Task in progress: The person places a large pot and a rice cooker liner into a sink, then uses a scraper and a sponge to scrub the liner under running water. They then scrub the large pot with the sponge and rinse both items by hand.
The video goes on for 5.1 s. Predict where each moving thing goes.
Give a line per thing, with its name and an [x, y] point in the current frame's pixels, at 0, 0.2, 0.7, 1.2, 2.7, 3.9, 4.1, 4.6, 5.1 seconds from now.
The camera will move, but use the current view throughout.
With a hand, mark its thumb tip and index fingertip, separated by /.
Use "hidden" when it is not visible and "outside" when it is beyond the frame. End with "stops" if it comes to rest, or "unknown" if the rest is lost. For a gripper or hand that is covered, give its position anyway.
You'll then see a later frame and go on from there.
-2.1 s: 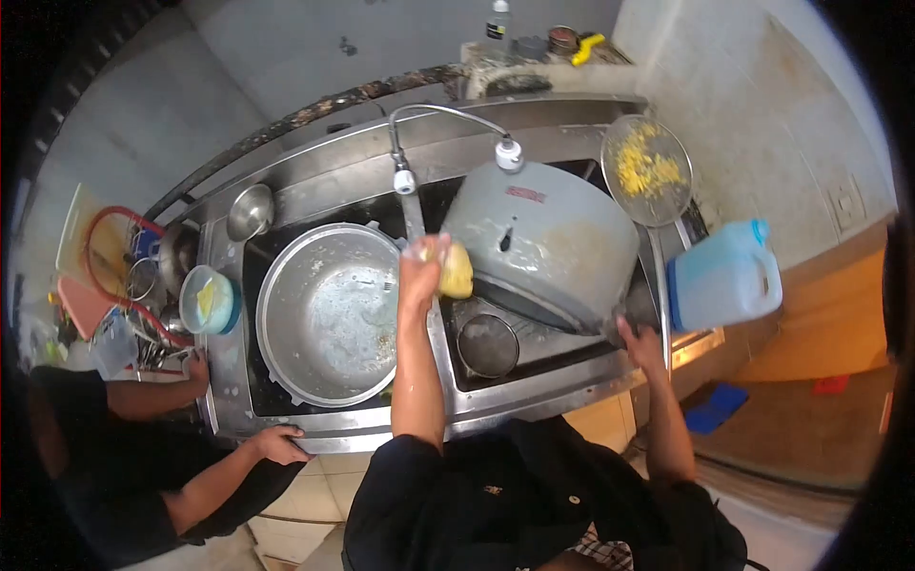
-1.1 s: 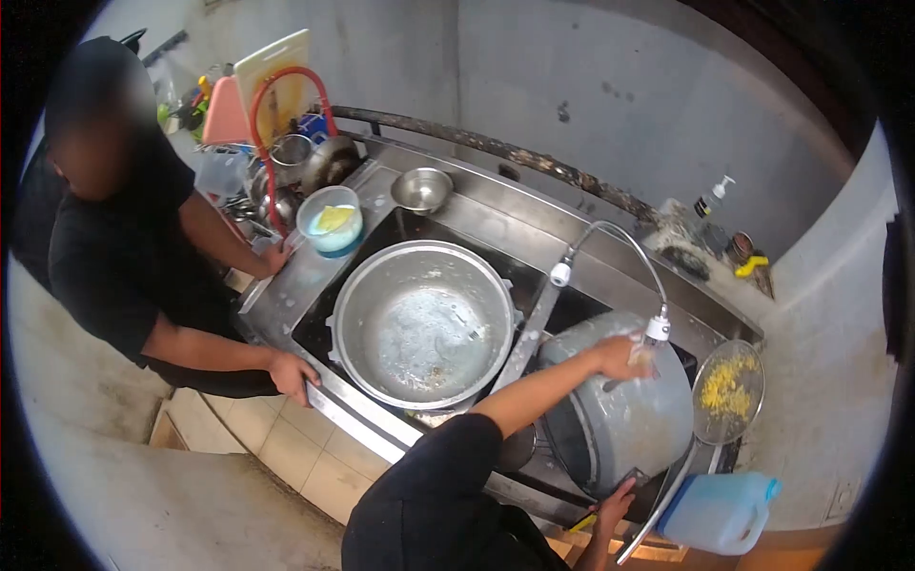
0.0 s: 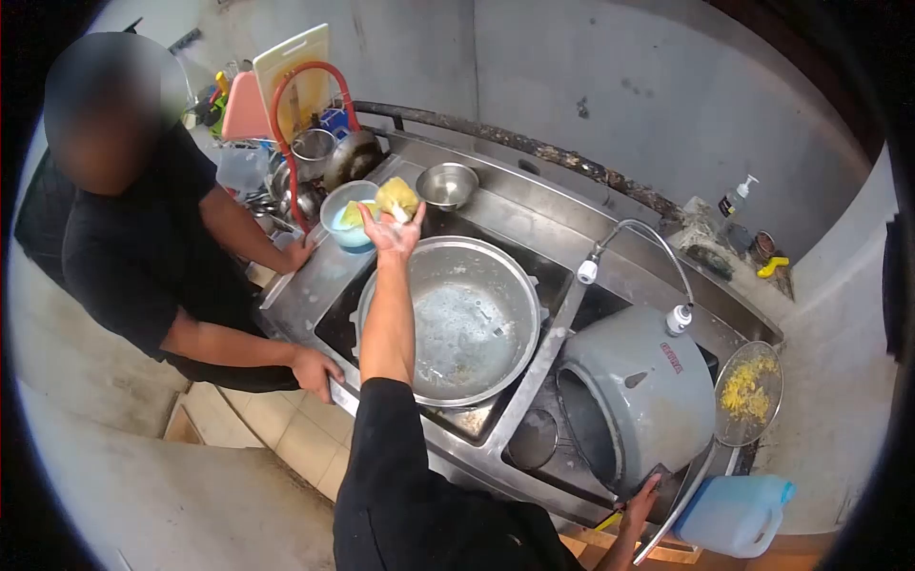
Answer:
yellow sponge: [396, 197] [420, 220] [358, 216] stops
metal scraper with yellow handle: [642, 490] [642, 496] [642, 498] [643, 487] [712, 449] hidden hidden hidden [708, 422]
left hand: [356, 205]/[390, 185] [405, 211]/[420, 209] [564, 294]/[560, 285] [678, 350]/[663, 320] [640, 399]/[632, 393] [597, 428]/[571, 430] [592, 446]/[568, 452] [587, 412]/[555, 399] [604, 442]/[589, 440]
right hand: [659, 474]/[649, 482] [652, 480]/[646, 488] [655, 477]/[651, 487] [660, 470]/[650, 485] [706, 450]/[726, 436] [750, 464]/[753, 449] [790, 456]/[789, 442] [736, 443]/[740, 428] [699, 436]/[725, 403]

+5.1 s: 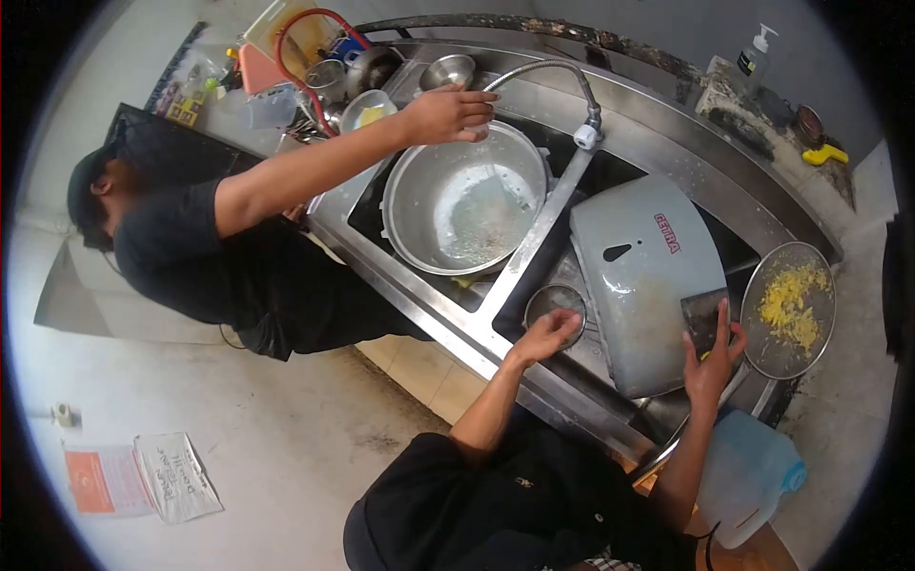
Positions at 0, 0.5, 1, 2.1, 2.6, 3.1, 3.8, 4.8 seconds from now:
large gray rice cooker pot: [648, 283] [647, 279] [627, 289] [650, 282] [656, 272] stops
metal scraper with yellow handle: [706, 323] [671, 326] [659, 408] [696, 384] [695, 336] [680, 345] [667, 349] [681, 311]
left hand: [580, 318]/[577, 316] [611, 304]/[618, 295] [577, 213]/[597, 235] [600, 237]/[617, 239] [605, 234]/[619, 244] [602, 228]/[614, 240] [600, 233]/[608, 245] [593, 237]/[607, 247]
right hand: [695, 338]/[728, 301] [655, 337]/[687, 318] [643, 415]/[675, 411] [672, 387]/[707, 362] [672, 359]/[704, 327] [657, 361]/[692, 335] [643, 354]/[684, 334] [653, 315]/[694, 301]

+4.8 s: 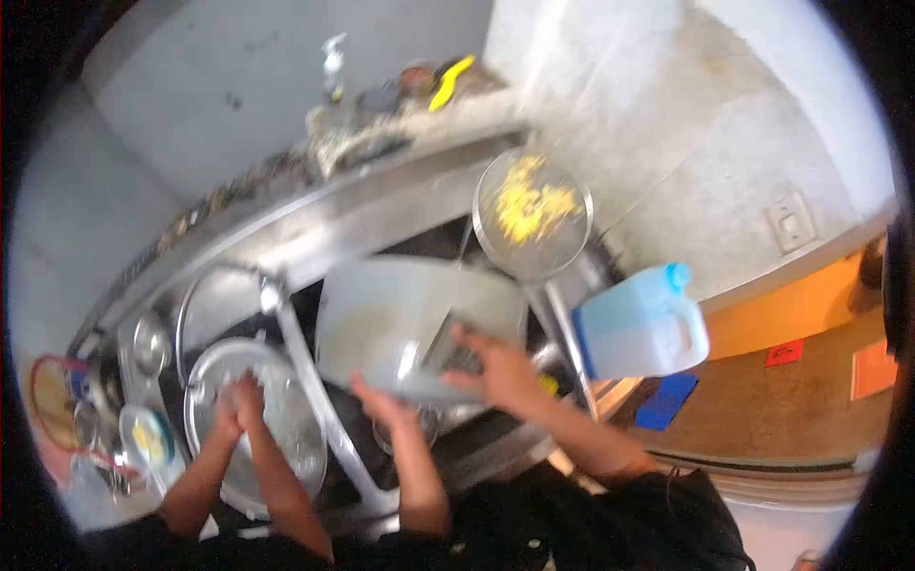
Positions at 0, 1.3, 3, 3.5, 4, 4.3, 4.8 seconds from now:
large gray rice cooker pot: [417, 328] [433, 368] [421, 354] [417, 352] [406, 379] stops
metal scraper with yellow handle: [460, 350] [519, 336] [528, 362] [526, 377] [408, 372] [401, 361] [383, 371]
flexible faucet with white spray head: [202, 393] [202, 393] [202, 393] [201, 387] [362, 292] [343, 313] [343, 313]
left hand: [350, 376]/[368, 362] [326, 384]/[344, 360] [242, 331]/[247, 324] [195, 376]/[199, 367] [359, 290]/[364, 288] [359, 370]/[345, 366] [352, 389]/[368, 369]
right hand: [447, 381]/[460, 330] [513, 365]/[518, 319] [522, 362]/[528, 334] [519, 387]/[527, 355] [417, 399]/[410, 359] [401, 387]/[395, 345] [399, 397]/[387, 351]

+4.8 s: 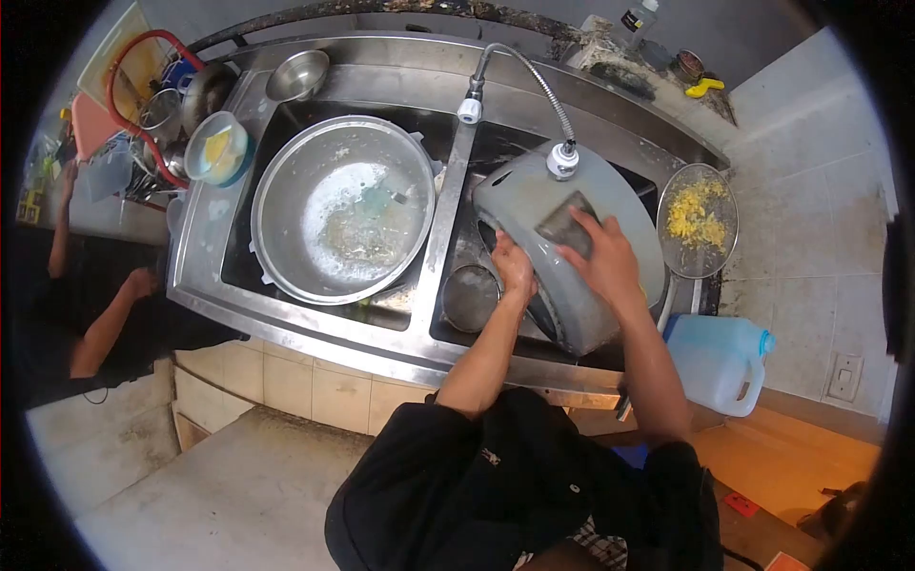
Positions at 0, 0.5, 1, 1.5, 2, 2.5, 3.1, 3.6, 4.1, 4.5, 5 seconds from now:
large gray rice cooker pot: [569, 246] [568, 246] [577, 251] [545, 257] [588, 219] [557, 248] [566, 244] [579, 236] [593, 238] [550, 248] [550, 250]
metal scraper with yellow handle: [570, 226] [651, 276] [614, 296] [626, 266] [557, 269] [536, 266] [493, 259] [479, 242] [553, 249] [595, 254] [544, 226]
left hand: [499, 227]/[522, 224] [480, 238]/[500, 231] [464, 264]/[475, 259] [466, 261]/[482, 259] [587, 245]/[531, 209] [549, 268]/[498, 255] [554, 262]/[526, 252] [573, 252]/[523, 225] [552, 249]/[518, 218] [516, 247]/[492, 221] [514, 264]/[486, 234]
right hand: [566, 255]/[585, 213] [635, 289]/[661, 258] [609, 328]/[635, 275] [627, 270]/[628, 266] [554, 276]/[566, 263] [495, 242]/[490, 232] [504, 238]/[481, 240] [485, 235]/[478, 238] [527, 245]/[530, 236] [589, 259]/[592, 252] [530, 201]/[527, 203]

